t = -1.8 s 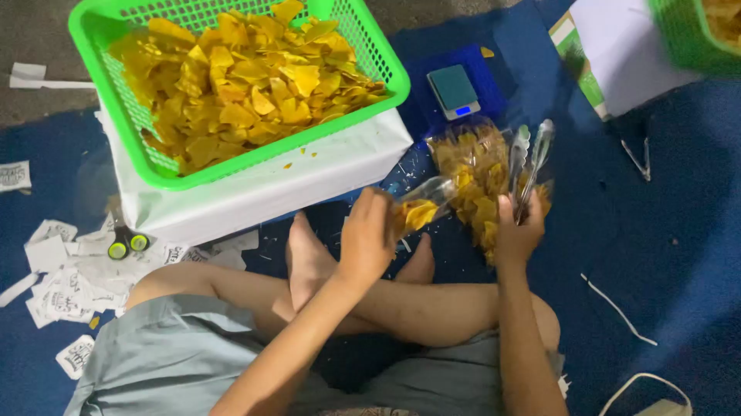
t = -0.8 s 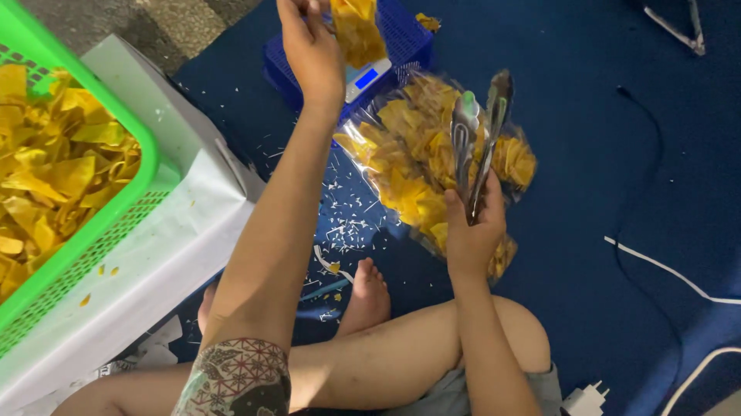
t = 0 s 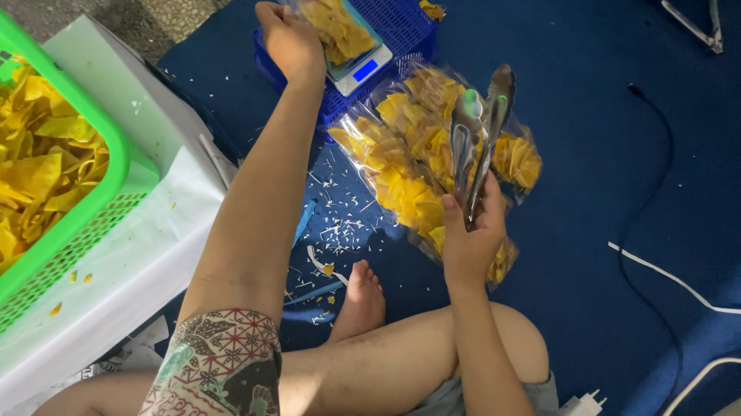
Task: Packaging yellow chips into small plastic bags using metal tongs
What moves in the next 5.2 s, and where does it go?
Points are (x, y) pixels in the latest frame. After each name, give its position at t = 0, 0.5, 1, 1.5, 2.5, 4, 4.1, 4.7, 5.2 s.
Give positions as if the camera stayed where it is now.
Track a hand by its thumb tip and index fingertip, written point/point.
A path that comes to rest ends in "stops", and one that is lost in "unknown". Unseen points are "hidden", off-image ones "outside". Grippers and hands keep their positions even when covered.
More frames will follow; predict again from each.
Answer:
metal tongs: (478, 146) (482, 147) (479, 144) (490, 147) (500, 146) (570, 136) (650, 151) (705, 186) (700, 178)
small plastic bag filled with yellow chips: (335, 28) (331, 29) (331, 29) (331, 29) (331, 29) (421, 46) (480, 98) (518, 199) (523, 201)
left hand: (286, 11)/(283, 12) (292, 24)/(287, 30) (385, 247)/(387, 242) (397, 257)/(399, 255) (391, 244)/(393, 240) (406, 25)/(413, 21) (472, 51)/(485, 47) (507, 193)/(506, 182) (502, 227)/(493, 203)
right hand: (443, 198)/(481, 170) (445, 199)/(479, 169) (447, 194)/(485, 172) (455, 197)/(488, 174) (463, 195)/(493, 173) (519, 179)/(567, 165) (573, 191)/(607, 186) (644, 208)/(633, 201) (639, 202)/(636, 195)

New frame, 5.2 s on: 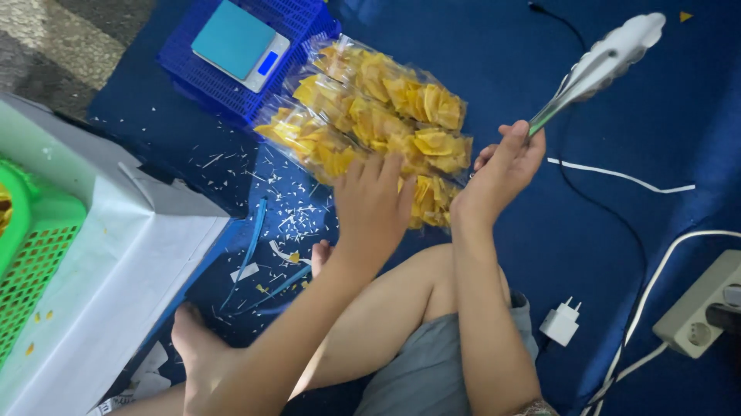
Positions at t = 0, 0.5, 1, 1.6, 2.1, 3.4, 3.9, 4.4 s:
metal tongs: (573, 88) (508, 93) (422, 144) (411, 160) (411, 148) (407, 147) (410, 157) (208, 389)
empty clear plastic bag: hidden hidden hidden hidden hidden (75, 341) (25, 396) outside
scissors with green and black handles: hidden outside outside outside (81, 392) outside stops
left hand: (415, 180)/(399, 159) (323, 341)/(321, 328) (304, 390)/(292, 390) (102, 398)/(85, 390) (141, 336)/(94, 331) (129, 361)/(85, 364) outside outside
right hand: (526, 124)/(530, 119) (465, 148)/(499, 127) (403, 188)/(431, 158) (401, 190)/(419, 170) (405, 182)/(428, 161) (406, 187)/(426, 161) (401, 196)/(422, 169) outside/(207, 393)

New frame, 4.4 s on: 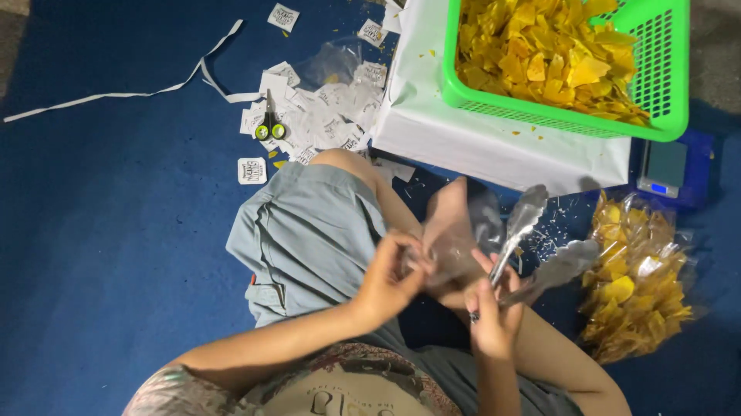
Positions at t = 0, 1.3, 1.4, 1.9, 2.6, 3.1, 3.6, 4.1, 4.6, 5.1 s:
metal tongs: (523, 263) (636, 329) (639, 330) (638, 334) (597, 296) (640, 319) (615, 321) (584, 319) (572, 310) (593, 308)
empty clear plastic bag: (461, 237) (573, 317) (573, 317) (567, 321) (504, 298) (544, 280) (540, 280) (539, 327) (521, 327) (519, 323)
scissors with green and black handles: (270, 124) hidden hidden (333, 134) (368, 129) stops
left hand: (424, 271)/(420, 246) (285, 134)/(287, 115) (286, 126)/(280, 107) (338, 123)/(338, 103) (521, 282)/(531, 255) (571, 326)/(543, 324) (562, 326)/(546, 320) (559, 328)/(553, 309) (525, 312)/(545, 298) (528, 304)/(531, 298)
right hand: (482, 286)/(492, 257) (591, 326)/(600, 310) (590, 326)/(600, 314) (588, 327)/(601, 312) (533, 301)/(555, 272) (557, 311)/(587, 290) (542, 321)/(571, 294) (529, 325)/(564, 298) (526, 324)/(556, 295) (536, 318)/(566, 291)

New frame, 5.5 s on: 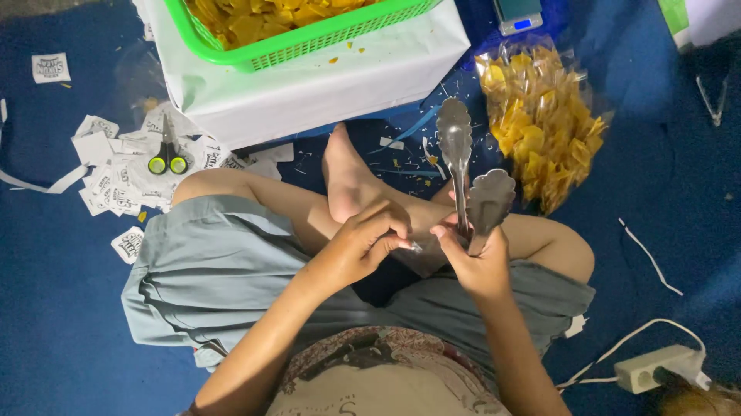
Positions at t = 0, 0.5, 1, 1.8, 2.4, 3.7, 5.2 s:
metal tongs: (472, 191) (416, 216) (444, 205) (431, 235) (418, 234) (404, 235) (417, 240)
empty clear plastic bag: (421, 254) (412, 273) (413, 250) (354, 225) (367, 229) (377, 233) (394, 241)
left hand: (413, 240)/(408, 239) (414, 257)/(405, 253) (402, 252)/(405, 246) (338, 207)/(346, 204) (356, 219)/(366, 215) (372, 218)/(339, 173) (366, 212)/(367, 193)
right hand: (436, 229)/(444, 212) (417, 263)/(413, 233) (424, 254)/(433, 228) (466, 280)/(450, 242) (445, 256)/(467, 277) (432, 256)/(424, 253) (439, 263)/(440, 235)

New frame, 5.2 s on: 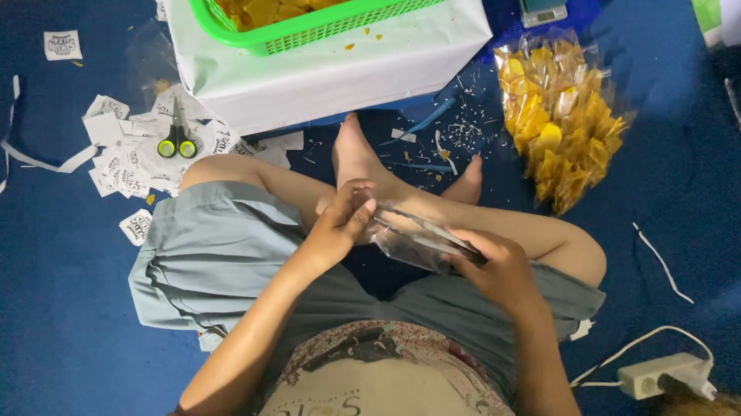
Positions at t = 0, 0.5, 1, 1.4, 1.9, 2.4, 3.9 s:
left hand: (375, 206)/(377, 186) (382, 209)/(378, 176) (390, 218)/(392, 174) (390, 246)/(389, 181) (389, 251)/(385, 179) (396, 257)/(384, 174) (380, 270)/(407, 213)
right hand: (448, 261)/(450, 233) (449, 257)/(451, 226) (448, 256)/(453, 225) (451, 255)/(458, 218) (448, 261)/(455, 221) (448, 262)/(454, 226) (449, 262)/(448, 225)

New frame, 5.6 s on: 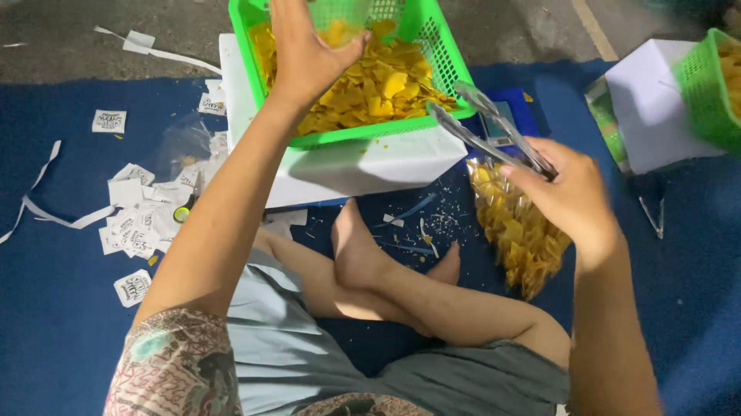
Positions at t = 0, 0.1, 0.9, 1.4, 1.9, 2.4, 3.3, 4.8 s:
metal tongs: (494, 136) (480, 116) (444, 95) (442, 87) (386, 84) (384, 85) (443, 41) hidden
empty clear plastic bag: hidden (342, 19) (347, 27) (353, 30) (317, 27) (315, 30) (331, 30) hidden
right hand: (511, 176)/(515, 144) (493, 147)/(501, 115) (461, 109)/(469, 89) (460, 105)/(466, 76) (414, 101)/(415, 72) (411, 100)/(416, 78) (469, 68)/(466, 42) (389, 102)/(373, 78)

